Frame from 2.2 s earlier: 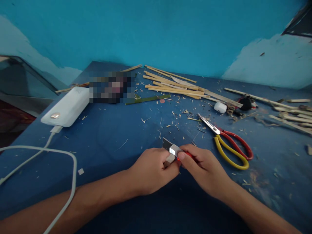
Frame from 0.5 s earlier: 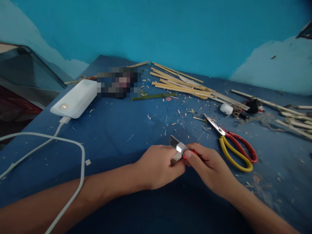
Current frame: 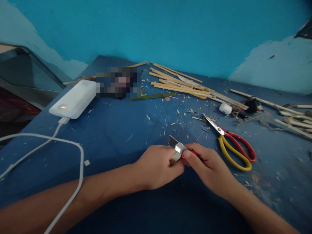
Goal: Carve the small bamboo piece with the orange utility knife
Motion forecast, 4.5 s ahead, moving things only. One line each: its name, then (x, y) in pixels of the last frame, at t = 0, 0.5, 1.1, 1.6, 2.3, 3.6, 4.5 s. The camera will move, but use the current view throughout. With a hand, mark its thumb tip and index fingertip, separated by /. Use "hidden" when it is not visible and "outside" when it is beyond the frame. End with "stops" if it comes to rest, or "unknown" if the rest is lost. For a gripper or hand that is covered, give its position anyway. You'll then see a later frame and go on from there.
right hand: (184, 152)/(182, 161) (183, 152)/(181, 160) (184, 153)/(183, 162) (183, 152)/(182, 161) (184, 152)/(182, 161) (184, 152)/(185, 162) (185, 154)/(177, 143)

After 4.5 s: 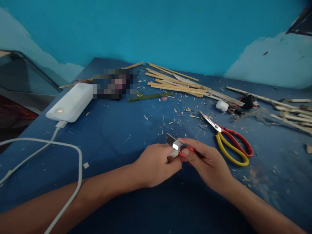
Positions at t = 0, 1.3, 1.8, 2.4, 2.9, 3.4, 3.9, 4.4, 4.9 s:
right hand: (182, 152)/(175, 142) (184, 152)/(176, 143) (182, 153)/(178, 153) (182, 152)/(180, 158) stops

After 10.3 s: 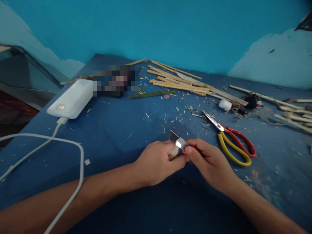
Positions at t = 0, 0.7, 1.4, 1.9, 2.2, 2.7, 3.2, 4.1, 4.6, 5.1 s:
left hand: (186, 158)/(175, 164) (184, 160)/(169, 165) (185, 161)/(167, 164) (186, 160)/(169, 164) (187, 159)/(175, 168) (189, 160)/(174, 169) (190, 162)/(175, 169) (187, 161)/(170, 167) (187, 160)/(173, 168) (187, 160)/(175, 169)

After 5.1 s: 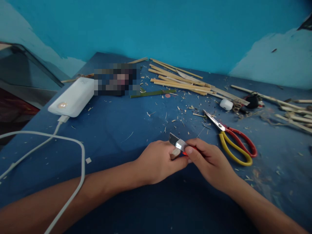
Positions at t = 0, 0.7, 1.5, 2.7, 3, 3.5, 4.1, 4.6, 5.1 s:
left hand: (188, 159)/(176, 167) (188, 159)/(172, 165) stops

